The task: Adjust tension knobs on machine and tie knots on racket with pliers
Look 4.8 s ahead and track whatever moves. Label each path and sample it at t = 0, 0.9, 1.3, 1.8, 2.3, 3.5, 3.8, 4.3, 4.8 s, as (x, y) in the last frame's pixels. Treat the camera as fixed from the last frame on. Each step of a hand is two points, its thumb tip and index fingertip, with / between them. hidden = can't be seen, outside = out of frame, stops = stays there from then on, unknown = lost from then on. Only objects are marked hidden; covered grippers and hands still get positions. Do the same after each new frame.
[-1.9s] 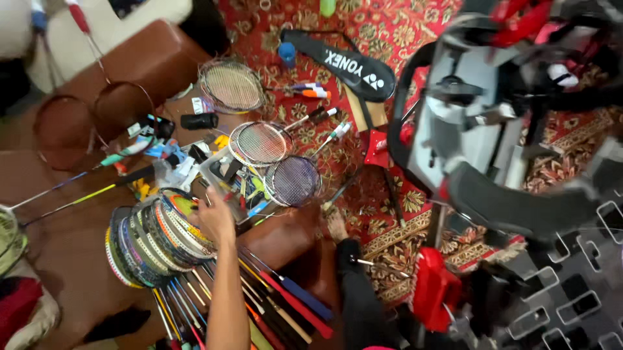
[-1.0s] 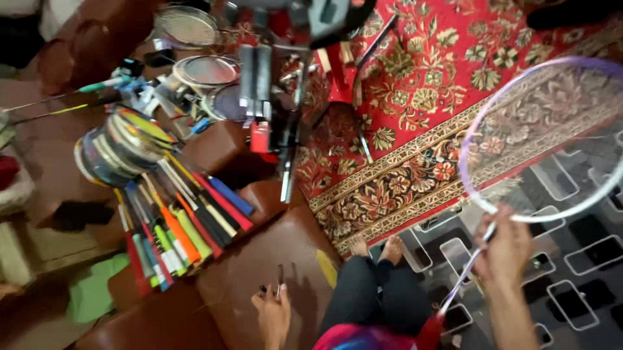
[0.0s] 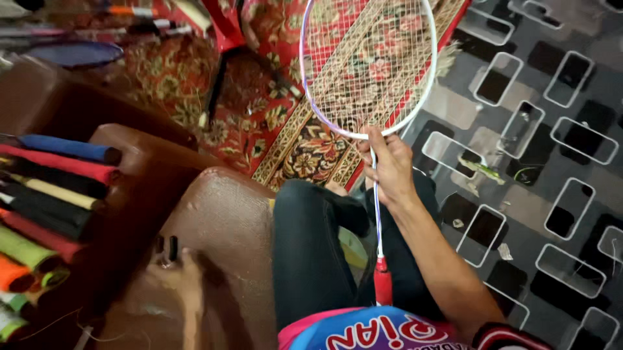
purple and white badminton racket with red grip: (369, 73) (365, 75) (363, 77) (357, 85) (378, 84) (392, 91) (381, 87) (400, 77) (397, 76)
small black-handled pliers: (166, 255) (156, 264) stops
awl with orange-brown handle: hidden (328, 169) (341, 166) (323, 145) hidden (192, 285) stops
left hand: (183, 252)/(165, 260) (322, 143)/(309, 133) (340, 133)/(322, 124) (327, 149)/(319, 136) (304, 206)/(301, 192) (287, 167)/(295, 167) (195, 212)/(202, 213) (289, 154)/(273, 145) (349, 133)/(350, 131)
right hand: (371, 130)/(364, 131) (370, 125)/(361, 136) (369, 126)/(360, 132) (363, 130)/(358, 142) (380, 131)/(372, 138) (390, 130)/(384, 136) (379, 132)/(374, 135) (391, 118)/(385, 125) (379, 128)/(384, 126)

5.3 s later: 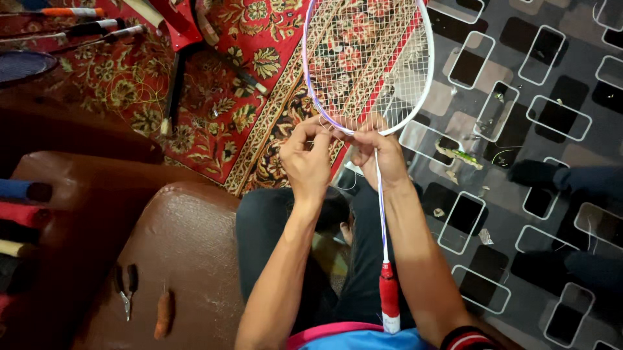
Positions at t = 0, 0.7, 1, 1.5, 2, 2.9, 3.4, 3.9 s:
purple and white badminton racket with red grip: (368, 70) (365, 72) (362, 74) (359, 77) (353, 80) (293, 175) (257, 215) (266, 206)
left hand: (324, 132)/(328, 134) (326, 131)/(331, 134) (326, 138)/(329, 138) (334, 123)/(323, 121) (271, 142)/(273, 157) (270, 267)/(278, 274) (253, 267)/(250, 271) (237, 215)/(217, 222)
right hand: (352, 131)/(359, 130) (353, 135)/(361, 132) (346, 135)/(356, 131) (339, 138)/(353, 131) (342, 137)/(343, 139) (315, 222)/(313, 236) (295, 235)/(327, 191) (257, 289)/(257, 293)

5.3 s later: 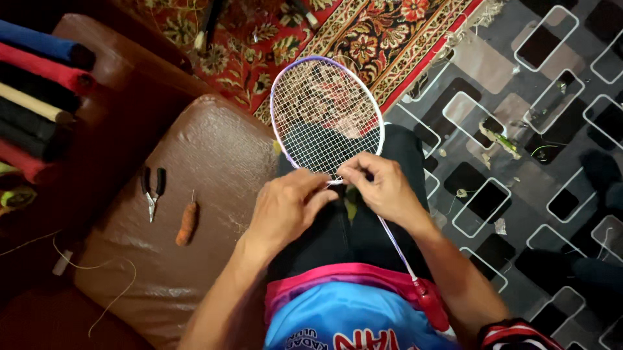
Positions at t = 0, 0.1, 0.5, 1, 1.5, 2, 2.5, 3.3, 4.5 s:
left hand: (331, 193)/(330, 181) (327, 185)/(331, 182) (330, 179)/(335, 183) (322, 159)/(323, 163) (316, 164)/(328, 164) (333, 173)/(332, 179) (336, 174)/(334, 179) (341, 177)/(345, 177) (336, 180)/(328, 178)
right hand: (343, 170)/(340, 175) (342, 173)/(341, 180) (336, 176)/(332, 172) (335, 183)/(332, 178) (340, 174)/(336, 175) (338, 175)/(338, 172) (343, 177)/(337, 173) stops

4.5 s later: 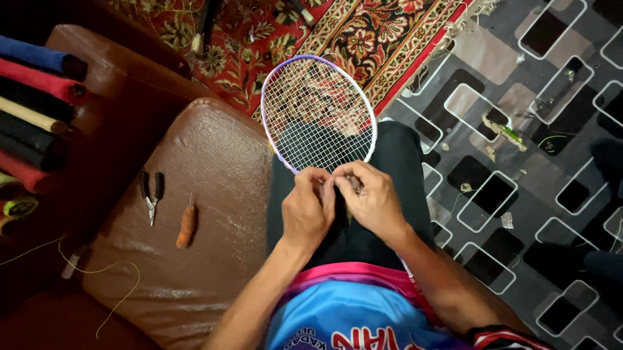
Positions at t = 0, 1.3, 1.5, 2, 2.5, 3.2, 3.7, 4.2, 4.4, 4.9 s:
purple and white badminton racket with red grip: (319, 122) (320, 124) (321, 125) (316, 126) (316, 124) (318, 123) (313, 137) (312, 135) (306, 136) (305, 139)
left hand: (330, 179)/(322, 177) (316, 180)/(320, 186) (319, 188)/(321, 193) (313, 189)/(317, 195) (315, 186)/(317, 193) (310, 182)/(311, 187) (357, 203)/(363, 190) (353, 200)/(356, 193) (347, 197)/(348, 185) (154, 177)/(143, 191)
right hand: (338, 177)/(335, 176) (335, 186)/(333, 184) (341, 184)/(355, 199) (326, 194)/(321, 180) (328, 189)/(326, 187) (322, 184)/(319, 180) (424, 143)/(422, 142) (421, 148)/(430, 158) (423, 150)/(427, 153) (350, 188)/(350, 181)

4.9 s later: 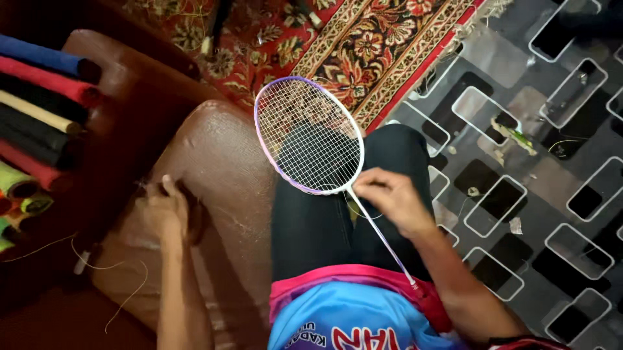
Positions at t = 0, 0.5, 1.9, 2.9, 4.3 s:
small black-handled pliers: (156, 199) (143, 201) (321, 207) (325, 212) (327, 191)
left hand: (163, 176)/(153, 189) (148, 186)/(154, 204) (324, 219)/(310, 224) (328, 225)/(315, 232) (333, 188)/(322, 213)
right hand: (354, 190)/(355, 183) (341, 205)/(339, 203) (347, 198)/(342, 196) (347, 190)/(338, 189) (340, 192)/(335, 190)

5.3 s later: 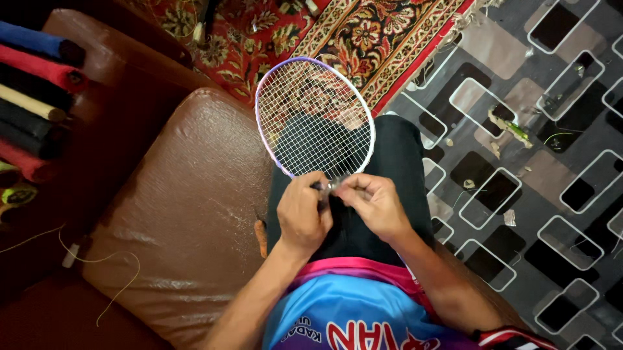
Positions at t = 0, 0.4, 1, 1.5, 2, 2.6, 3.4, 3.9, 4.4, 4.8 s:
small black-handled pliers: (327, 190) (326, 187) (318, 184) (342, 210) (331, 214) (318, 204) (321, 210) (320, 212) (315, 216) (325, 220)
left hand: (323, 185)/(321, 201) (320, 187)/(320, 205) (320, 181)/(311, 201) (357, 212)/(348, 227) (337, 215)/(328, 238) (323, 215)/(306, 222) (323, 224)/(308, 228) (324, 221)/(309, 237) (320, 221)/(317, 242) (326, 229)/(313, 247)
right hand: (337, 188)/(336, 189) (359, 184)/(372, 203) (336, 189)/(332, 189) (367, 164)/(361, 165) (364, 173)/(359, 173) (346, 202)/(339, 198) (346, 205)/(339, 202) (345, 198)/(335, 196) (344, 197)/(334, 197) (348, 207)/(341, 211)

